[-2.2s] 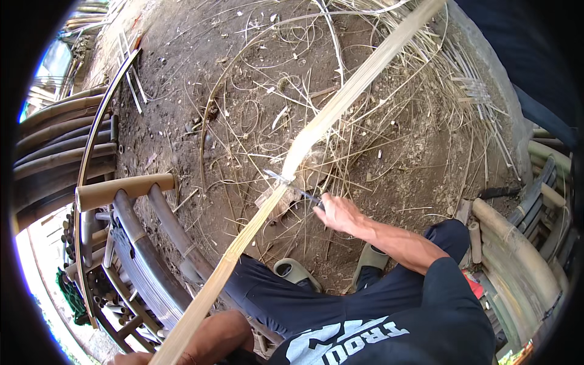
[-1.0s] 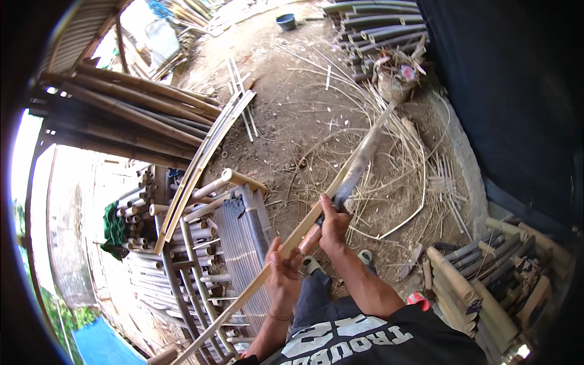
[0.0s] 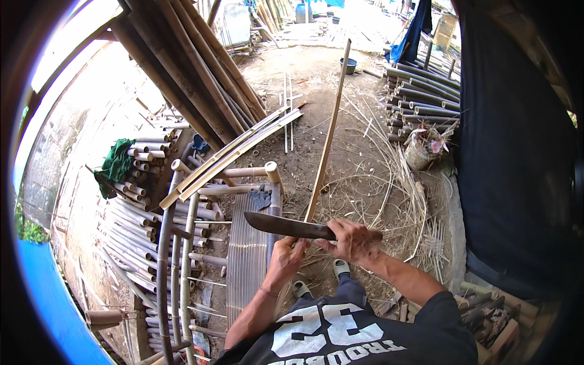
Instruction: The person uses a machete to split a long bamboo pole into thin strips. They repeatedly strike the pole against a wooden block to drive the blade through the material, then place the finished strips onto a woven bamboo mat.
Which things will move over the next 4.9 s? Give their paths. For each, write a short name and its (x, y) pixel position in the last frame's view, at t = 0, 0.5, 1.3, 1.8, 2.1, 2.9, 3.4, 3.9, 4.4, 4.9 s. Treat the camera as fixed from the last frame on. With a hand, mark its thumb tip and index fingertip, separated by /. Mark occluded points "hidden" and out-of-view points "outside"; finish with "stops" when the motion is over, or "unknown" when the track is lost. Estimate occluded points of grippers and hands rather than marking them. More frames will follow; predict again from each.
machete: (306, 230) (363, 141) (391, 104) (440, 81) (342, 167) (354, 142) (357, 120) (358, 129) (379, 114) (394, 117)
long thin bamboo strip: (312, 210) (337, 205) (354, 194) (307, 234) (316, 203) (332, 199) (339, 179) (348, 175) (351, 198) (346, 216)
left hand: (306, 239)/(309, 235) (306, 286)/(307, 279) (288, 314)/(289, 314) (263, 333)/(264, 329) (308, 234)/(313, 226) (314, 260)/(318, 248) (296, 259)/(326, 259) (335, 213)/(343, 206) (324, 277)/(332, 276) (327, 290)/(335, 299)
right hand: (320, 235)/(335, 226) (368, 155)/(378, 161) (402, 119)/(412, 122) (440, 92)/(445, 104) (356, 178)/(366, 183) (365, 158)/(375, 166) (377, 141)/(385, 139) (370, 154)/(381, 153) (392, 133)/(399, 135) (403, 127)/(395, 138)

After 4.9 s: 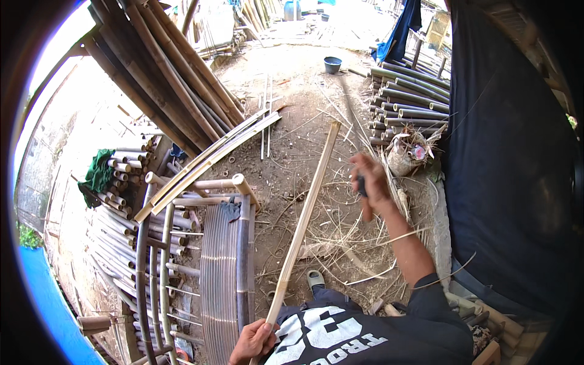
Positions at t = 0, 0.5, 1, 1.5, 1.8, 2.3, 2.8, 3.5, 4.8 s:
machete: (356, 137) (318, 163) (351, 139) (397, 120) (291, 262) (318, 190) (258, 314) (313, 265) (352, 196)
long thin bamboo strip: (294, 248) (300, 231) (317, 244) (317, 262) (288, 257) (275, 310) (260, 321) (307, 304) (317, 254)
left hand: (267, 325)/(277, 332) (299, 248)/(308, 252) (304, 292)/(310, 301) (294, 318)/(300, 326) (286, 295)/(282, 286) (270, 350)/(275, 341) (257, 348)/(267, 333) (294, 359)/(301, 349) (311, 329)/(301, 313)
right hand: (364, 150)/(357, 161) (324, 183)/(333, 185) (364, 157)/(372, 165) (383, 131)/(384, 150) (308, 261)/(323, 247) (329, 217)/(336, 216) (279, 326)/(296, 303) (339, 268)/(346, 252) (327, 225)/(328, 230)

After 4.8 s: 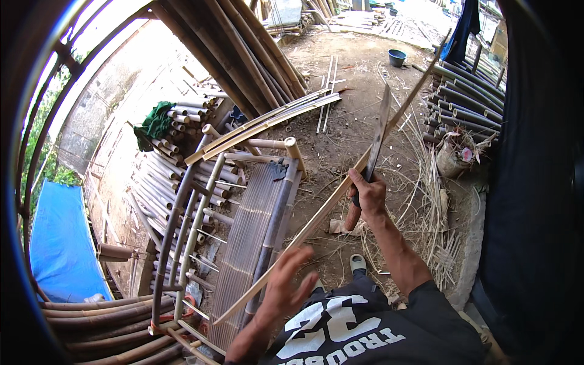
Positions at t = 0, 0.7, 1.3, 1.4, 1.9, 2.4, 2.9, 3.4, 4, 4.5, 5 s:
machete: (376, 148) (327, 176) (351, 156) (360, 155) (422, 88) (436, 83) (321, 219) (376, 148) (374, 145) (361, 146) (388, 147)
long thin bamboo strip: (336, 197) (322, 191) (340, 186) (347, 186) (373, 187) (372, 182) (335, 188) (358, 193) (353, 188) (351, 187) (362, 198)
left hand: (310, 264)/(306, 247) (312, 243)/(314, 233) (302, 285)/(303, 275) (300, 291)/(302, 281) (271, 322)/(274, 320) (259, 315)/(261, 315) (318, 238)/(326, 228) (313, 283)/(319, 270) (323, 242)/(332, 222) (326, 243)/(331, 225) (309, 284)/(316, 269)
right hand: (350, 170)/(351, 176) (341, 191)/(358, 189) (367, 172)/(383, 171) (371, 171)/(387, 168) (431, 108)/(442, 113) (443, 106)/(455, 111) (337, 228)/(356, 219) (390, 173)/(401, 171) (357, 168)/(358, 177) (373, 176)/(382, 170) (390, 172)/(396, 171)

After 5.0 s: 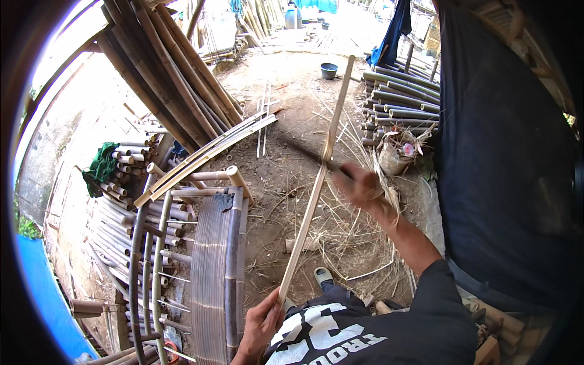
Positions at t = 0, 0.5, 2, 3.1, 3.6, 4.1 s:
machete: (324, 162) (333, 144) (342, 140) (311, 202) (250, 135) (167, 180)
long thin bamboo strip: (308, 214) (312, 223) (324, 218) (171, 319) (187, 312) (173, 314)
left hand: (278, 305)/(281, 289) (269, 326)/(273, 312) (284, 320)/(283, 311) (141, 350)/(146, 340) (183, 327)/(184, 323) (183, 331)/(187, 329)
right hand: (330, 185)/(337, 182) (347, 164)/(355, 163) (356, 149)/(367, 153) (305, 196)/(309, 205) (241, 145)/(246, 152) (163, 197)/(173, 196)

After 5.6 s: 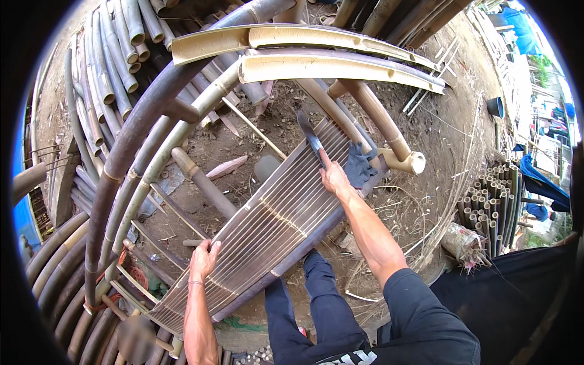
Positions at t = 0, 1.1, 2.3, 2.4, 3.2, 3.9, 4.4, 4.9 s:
machete: (318, 148) (332, 121) (235, 251) (235, 252) (234, 253) (252, 238) (226, 253) (159, 303)
long thin bamboo strip: (245, 210) (213, 237) (179, 278) (179, 278) (183, 270) (191, 258) (177, 280) (178, 282)
left hand: (220, 244)/(212, 245) (241, 242)/(219, 227) (177, 289)/(170, 287) (176, 288)/(170, 287) (170, 265)/(176, 265) (187, 236)/(194, 232) (178, 284)/(165, 283) (182, 280)/(174, 276)
right hand: (323, 171)/(322, 149) (346, 123)/(346, 122) (258, 272)/(239, 257) (258, 272)/(239, 257) (255, 276)/(239, 260) (272, 262)/(257, 245) (241, 271)/(224, 252) (162, 308)/(157, 300)

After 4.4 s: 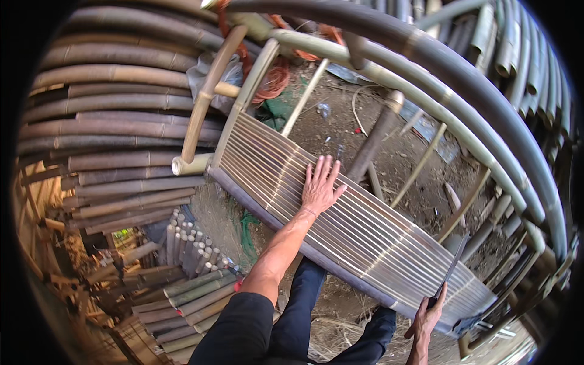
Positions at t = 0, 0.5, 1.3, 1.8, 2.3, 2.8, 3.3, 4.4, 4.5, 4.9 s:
machete: (444, 283) (289, 145) (481, 298) (473, 319) outside outside outside stops
long thin bamboo strip: (354, 185) (331, 172) (431, 241) (467, 266) stops
split bamboo length, grey skin: (516, 306) (516, 306) (516, 306) (516, 306) (516, 306) (516, 306) (499, 321) (495, 335) stops
split bamboo length, pale hollow side: (538, 286) (538, 286) (538, 286) (538, 286) (538, 286) (538, 286) (538, 286) (538, 286) (538, 286) (523, 303)
left hand: (345, 185)/(337, 161) (351, 189)/(347, 170) (411, 253)/(421, 225) (411, 249)/(413, 224) (489, 294)/(500, 273) (536, 274)/(538, 271) (521, 280)/(521, 270) (561, 254)/(550, 240) (559, 256)/(552, 243) (538, 267)/(543, 265)
right hand: (426, 299)/(446, 281) (287, 156)/(289, 139) (466, 311)/(479, 301) (457, 332)/(470, 325) outside outside outside outside stops

